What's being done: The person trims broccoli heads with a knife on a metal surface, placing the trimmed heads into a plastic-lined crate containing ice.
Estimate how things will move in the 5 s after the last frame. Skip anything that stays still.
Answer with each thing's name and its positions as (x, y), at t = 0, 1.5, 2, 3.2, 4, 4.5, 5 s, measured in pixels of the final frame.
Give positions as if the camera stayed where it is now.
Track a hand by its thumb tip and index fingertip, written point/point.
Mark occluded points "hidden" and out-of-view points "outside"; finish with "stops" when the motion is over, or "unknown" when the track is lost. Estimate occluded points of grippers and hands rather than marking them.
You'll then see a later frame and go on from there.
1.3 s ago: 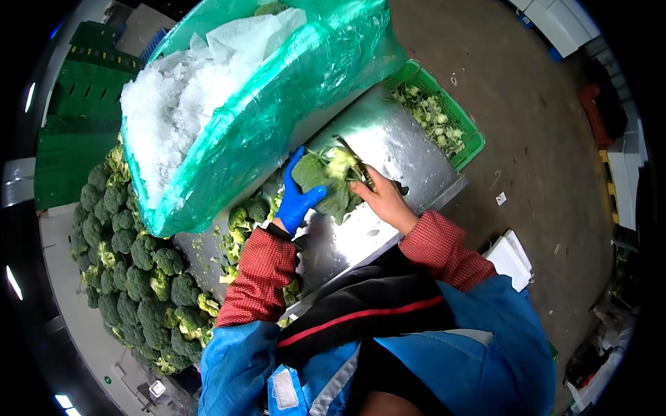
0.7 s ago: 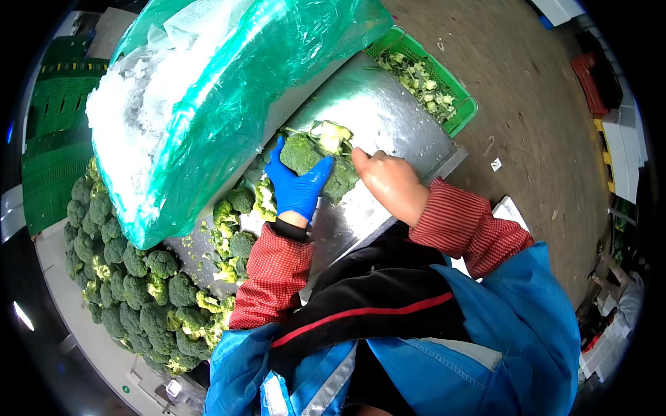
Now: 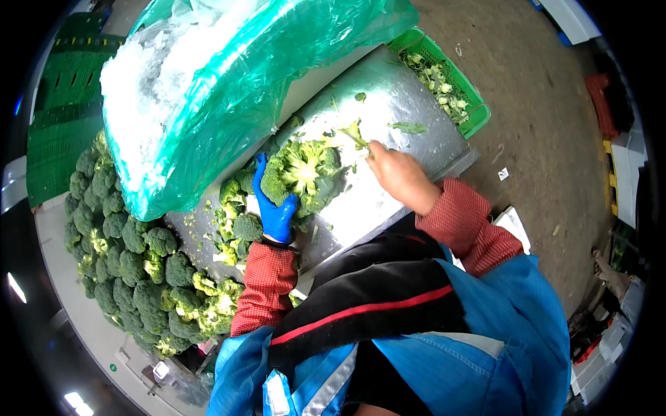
curved knife: (359, 142) (327, 174) (323, 184) (298, 162) (320, 191) (334, 163) (278, 210)
broccoli head: (304, 175) (296, 186) (301, 186) (264, 206) (294, 192) (287, 203) (249, 224)
left hand: (295, 190)/(263, 158) (295, 193)/(263, 157) (289, 187)/(276, 142) (247, 235)/(215, 191) (288, 194)/(273, 177) (280, 210)/(261, 185) (246, 231)/(223, 217)
right hand: (370, 160)/(378, 152) (343, 190)/(346, 185) (358, 184)/(356, 179) (305, 189)/(304, 182) (353, 203)/(358, 197) (350, 192)/(353, 198) (297, 225)/(307, 216)

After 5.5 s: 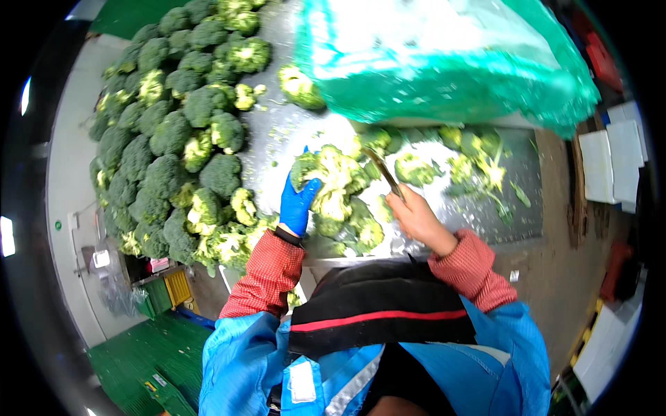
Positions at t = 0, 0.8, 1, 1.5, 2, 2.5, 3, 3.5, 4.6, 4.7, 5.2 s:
curved knife: (385, 173) (432, 187) (483, 185) (516, 209) (518, 174) (532, 168) (547, 161) (562, 153) (493, 189) (492, 182) (483, 169)
broccoli head: (328, 177) (182, 83) hidden hidden hidden hidden hidden hidden hidden hidden hidden
broccoli head: hidden hidden hidden (510, 19) (510, 19) (481, 20) (487, 13) (570, 83) (470, 181) (469, 177) (464, 181)
broccoli stalk piece: (491, 170) (491, 170) (491, 170) (521, 194) hidden hidden hidden hidden hidden hidden hidden
left hand: (320, 181)/(305, 153) (183, 91)/(166, 74) (272, 117)/(279, 102) (467, 177)/(483, 146) (527, 77)/(525, 88) (481, 38)/outside (490, 23)/outside (566, 85)/(542, 31) (476, 166)/(450, 142) (475, 166)/(449, 140) (455, 189)/(452, 142)
right hand: (389, 197)/(394, 204) (424, 202)/(430, 201) (474, 203)/(480, 204) (509, 218)/(514, 222) (516, 189)/(519, 192) (503, 192)/(509, 197) (506, 193)/(511, 196) (539, 184)/(536, 168) (498, 211)/(501, 208) (497, 208)/(500, 205) (482, 191)/(478, 191)

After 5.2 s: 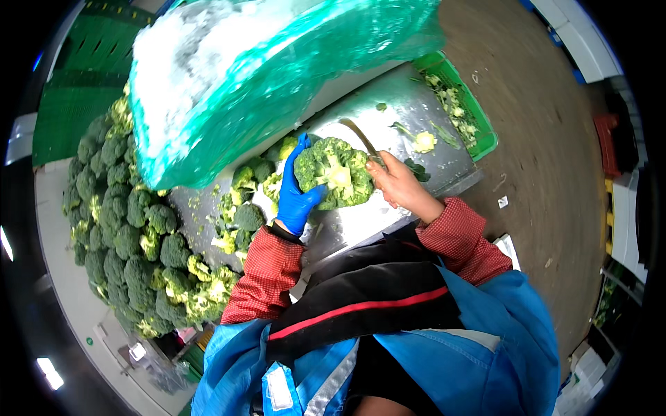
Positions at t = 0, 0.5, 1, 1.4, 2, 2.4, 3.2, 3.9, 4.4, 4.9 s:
curved knife: (364, 141) (329, 181) (329, 162) (309, 155) (296, 196) (291, 202) (312, 176) (454, 124) (421, 136) (388, 150)
broccoli head: (333, 173) (299, 171) (295, 181) (281, 187) (268, 193) (260, 199) (187, 221) stops
broccoli floret: hidden hidden (420, 104) (420, 104) (420, 104) (420, 104) (420, 104) (420, 104) (357, 176) (354, 201)
left hand: (326, 186)/(305, 142) (294, 188)/(271, 149) (285, 188)/(264, 150) (265, 204)/(273, 180) (276, 207)/(243, 181) (265, 216)/(241, 191) (195, 228)/(166, 212) (358, 165)/(369, 143) outside (298, 1)/outside
right hand: (370, 166)/(372, 165) (360, 193)/(363, 187) (343, 187)/(340, 194) (309, 187)/(312, 175) (325, 197)/(327, 194) (304, 213)/(311, 211) (322, 193)/(329, 185) (454, 143)/(459, 126) (376, 180)/(368, 157) (400, 162)/(405, 159)

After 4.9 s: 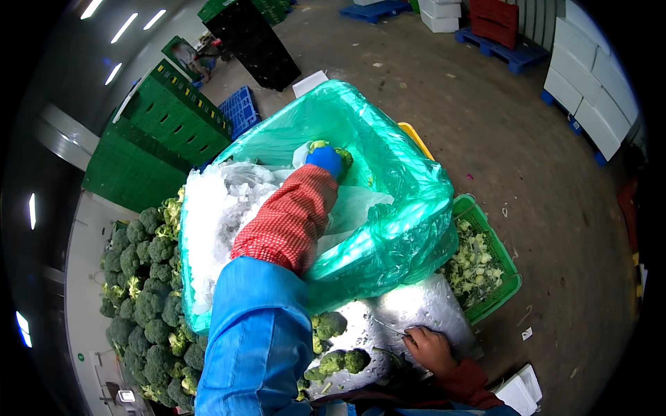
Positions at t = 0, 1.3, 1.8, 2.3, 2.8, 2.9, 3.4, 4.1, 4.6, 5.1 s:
curved knife: (393, 329) (395, 311) (388, 340) (392, 327) hidden hidden hidden hidden hidden hidden
broccoli head: (335, 158) (370, 320) (360, 330) (332, 354) (213, 342) (212, 345) (236, 353) (236, 353) (236, 353) hidden
thin white sheet: (352, 210) (352, 210) (352, 210) (352, 210) (352, 210) (352, 210) (352, 210) (326, 180) (292, 175) (352, 143)
broccoli stalk piece: hidden hidden hidden (406, 316) (435, 303) (451, 291) hidden hidden hidden hidden
left hand: (329, 162)/(324, 158) (360, 325)/(346, 305) (359, 332)/(347, 314) (318, 369)/(316, 329) (216, 342)/(190, 327) (208, 337)/(180, 323) (307, 221)/(321, 195) (341, 245)/(349, 221) (306, 167)/(297, 160) (347, 100)/(344, 101)
right hand: (402, 340)/(408, 337) (386, 338)/(391, 326) (402, 355)/(404, 352) (397, 350)/(403, 339) (437, 310)/(439, 290) (452, 303)/(458, 282) (408, 337)/(409, 325) (409, 327)/(411, 322) (413, 332)/(414, 323) (409, 341)/(406, 327)

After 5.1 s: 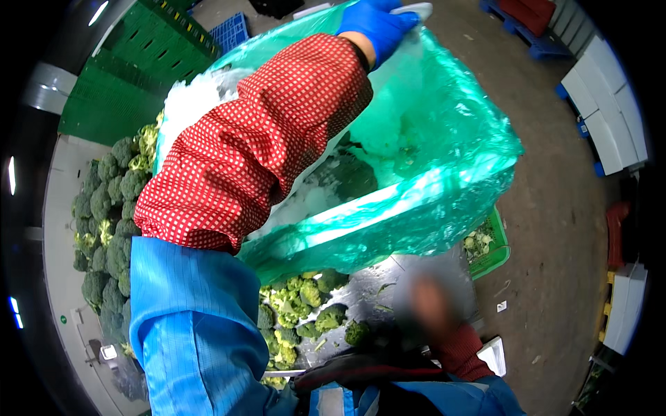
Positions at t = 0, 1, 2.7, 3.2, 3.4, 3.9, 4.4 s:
curved knife: hidden hidden (419, 276) (406, 280) (408, 278) (413, 276) hidden
thin white sheet: (387, 73) (366, 117) (366, 123) (382, 120) (376, 120) (365, 120) (389, 108)
left hand: (405, 23)/(396, 24) (241, 87)/(243, 73) (403, 60)/(403, 51) (300, 131)/(305, 90) (304, 128)/(295, 116) (411, 36)/(398, 36) (347, 144)/(347, 147)
right hand: (414, 299)/(413, 284) (415, 288)/(417, 280) (423, 288)/(427, 285) (412, 289)/(416, 286) stops

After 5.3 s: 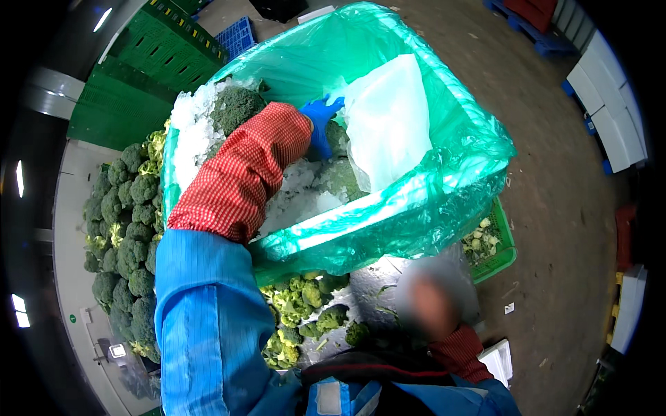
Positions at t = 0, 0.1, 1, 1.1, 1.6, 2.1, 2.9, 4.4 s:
curved knife: hidden hidden hidden (431, 269) (424, 270) (398, 301) hidden (425, 266)
broccoli head: (333, 138) (331, 139) (286, 76) (314, 74) (385, 296) (371, 296) (345, 326) hidden
left hand: (329, 153)/(342, 104) (326, 158)/(333, 114) (282, 91)/(265, 53) (283, 85)/(288, 53) (375, 305)/(375, 258) (371, 295)/(359, 260) (326, 330)/(334, 287) (269, 91)/(262, 80)
right hand: (413, 288)/(416, 287) (415, 288)/(418, 287) (418, 305)/(423, 301) (421, 296)/(424, 293) (417, 296)/(413, 277) (406, 320)/(411, 317) (419, 292)/(427, 281) (427, 286)/(433, 287)

